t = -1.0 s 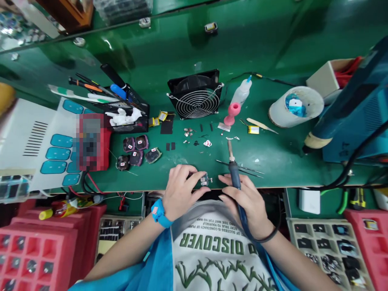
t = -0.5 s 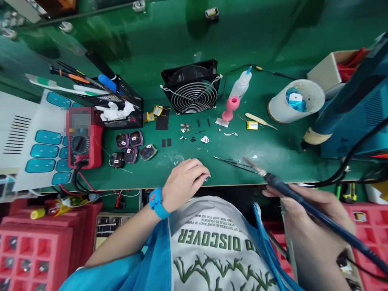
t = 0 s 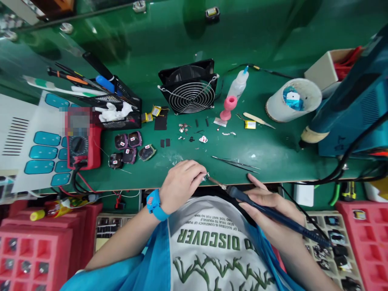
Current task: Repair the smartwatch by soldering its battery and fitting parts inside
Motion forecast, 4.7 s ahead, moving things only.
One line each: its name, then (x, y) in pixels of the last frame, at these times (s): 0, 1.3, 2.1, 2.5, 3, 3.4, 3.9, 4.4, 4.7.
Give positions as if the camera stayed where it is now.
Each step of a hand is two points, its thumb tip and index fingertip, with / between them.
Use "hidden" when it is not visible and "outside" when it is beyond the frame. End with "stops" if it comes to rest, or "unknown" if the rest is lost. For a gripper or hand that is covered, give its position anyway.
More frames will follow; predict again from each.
soldering iron with dark blue handle: hidden (272, 204) (233, 180) (232, 180) (216, 172) (220, 181) (223, 192) (270, 202) (271, 209)
small watch circuit board: (206, 176) (201, 176) (202, 179) (203, 175) (198, 177) (195, 177) (198, 173) stops
thin solder wire: hidden hidden hidden hidden (167, 169) (131, 182) (207, 206) (191, 182) (195, 183)
left hand: (205, 172)/(205, 176) (192, 127)/(194, 130) (200, 180)/(204, 175) (196, 181)/(206, 179) (163, 177)/(170, 175) (129, 182)/(133, 181) (204, 203)/(204, 210) (183, 182)/(183, 186) (187, 186)/(189, 192)

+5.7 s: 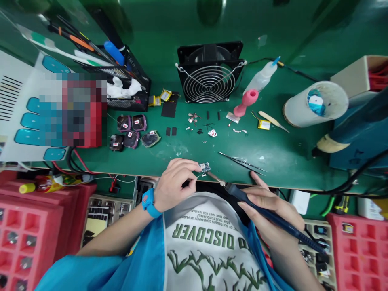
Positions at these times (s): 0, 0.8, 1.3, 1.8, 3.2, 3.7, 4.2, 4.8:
soldering iron with dark blue handle: (261, 209) (260, 209) (260, 210) (260, 211) (282, 207) (272, 219) (266, 217) (265, 217)
thin solder wire: (200, 175) (202, 174) (204, 174) (204, 175) (209, 180) stops
left hand: (193, 176)/(195, 183) (195, 174)/(197, 181) (199, 172)/(200, 179) (204, 177)/(203, 178) (204, 182)/(208, 183) (205, 181)/(209, 182) (205, 181)/(211, 182) (207, 180)/(208, 181)
right hand: (240, 205)/(246, 202) (239, 203)/(244, 201) (239, 202)/(238, 201) (238, 205)/(244, 203) (261, 201)/(269, 189) (250, 211)/(260, 211) (245, 207)/(252, 210) (244, 207)/(248, 208)

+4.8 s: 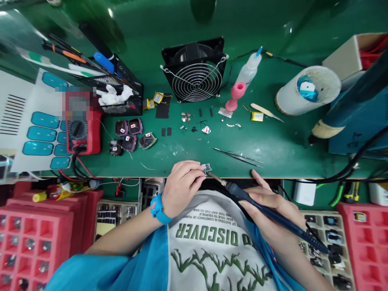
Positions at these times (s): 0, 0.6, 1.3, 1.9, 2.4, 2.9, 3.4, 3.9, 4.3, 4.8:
soldering iron with dark blue handle: (261, 208) (261, 208) (262, 209) (262, 208) (262, 208) (281, 204) (297, 203) (297, 201) (307, 199) hidden
thin solder wire: (206, 175) (206, 174) (207, 175) (206, 175) (199, 180) (198, 180) hidden hidden hidden hidden
left hand: (204, 176)/(204, 178) (204, 176)/(205, 179) (205, 176)/(206, 179) (204, 177)/(205, 179) (198, 181)/(199, 184) (198, 180)/(198, 184) (186, 123)/(185, 126) (177, 124)/(177, 127) (184, 139)/(172, 151) (203, 171)/(198, 161)
right hand: (241, 200)/(243, 200) (239, 200)/(242, 199) (242, 200)/(247, 200) (242, 199)/(242, 200) (243, 200)/(248, 202) (260, 199)/(268, 200) (273, 195)/(286, 197) (272, 194)/(285, 195) (283, 188)/(288, 187) unknown

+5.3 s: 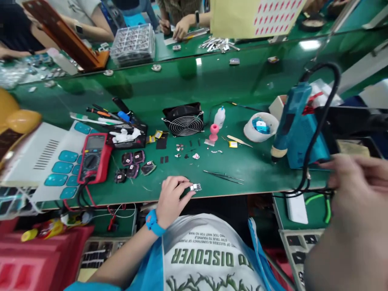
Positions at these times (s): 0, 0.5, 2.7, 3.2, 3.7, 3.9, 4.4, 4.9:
small watch circuit board: (196, 188) (188, 189) hidden hidden hidden hidden hidden hidden
dark smartwatch case: (149, 168) (149, 168) (149, 168) (149, 168) (149, 168) (149, 168) (149, 168) (162, 169)
left hand: (193, 190)/(192, 186) (185, 190)/(184, 188) unknown
right hand: (315, 158)/(314, 160) (220, 181)/(222, 175) (186, 207)/(193, 211) unknown

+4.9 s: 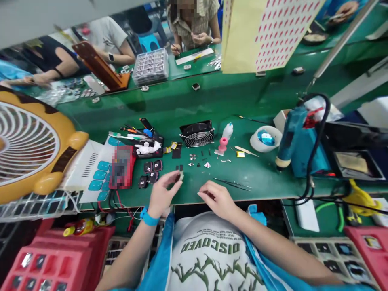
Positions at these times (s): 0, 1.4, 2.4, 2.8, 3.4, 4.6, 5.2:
black tweezers: (233, 184) (233, 184) (233, 184) (233, 184) (232, 182) (235, 212) (237, 195)
dark smartwatch case: (179, 176) (209, 192) (214, 191) (212, 192) stops
left hand: (179, 181)/(179, 173) (209, 197)/(211, 191) (206, 187)/(210, 187) (203, 185)/(206, 183) (210, 203)/(212, 198) (211, 201)/(210, 198) (210, 202)/(211, 195)
right hand: (198, 193)/(198, 196) (213, 198)/(210, 200) (215, 198)/(212, 195) (214, 197)/(212, 195) (232, 182)/(235, 187) (218, 204)/(210, 204) (221, 191)/(218, 192)

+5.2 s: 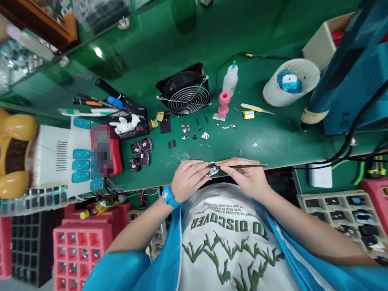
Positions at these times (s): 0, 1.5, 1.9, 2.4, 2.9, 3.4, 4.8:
black tweezers: (242, 167) (186, 145) (188, 147) (242, 150) (247, 150) (250, 152) (246, 153)
left hand: (211, 178)/(211, 171) (169, 162)/(169, 164) (177, 164)/(179, 162) (168, 153)/(173, 154) (170, 155)/(173, 154) (168, 143)/(172, 144) (153, 193)/(158, 199)
right hand: (222, 166)/(218, 168) (172, 147)/(174, 156) (174, 148)/(177, 156) (220, 151)/(219, 153) (225, 152)/(222, 153) (229, 154)/(225, 155) (224, 157)/(225, 156)

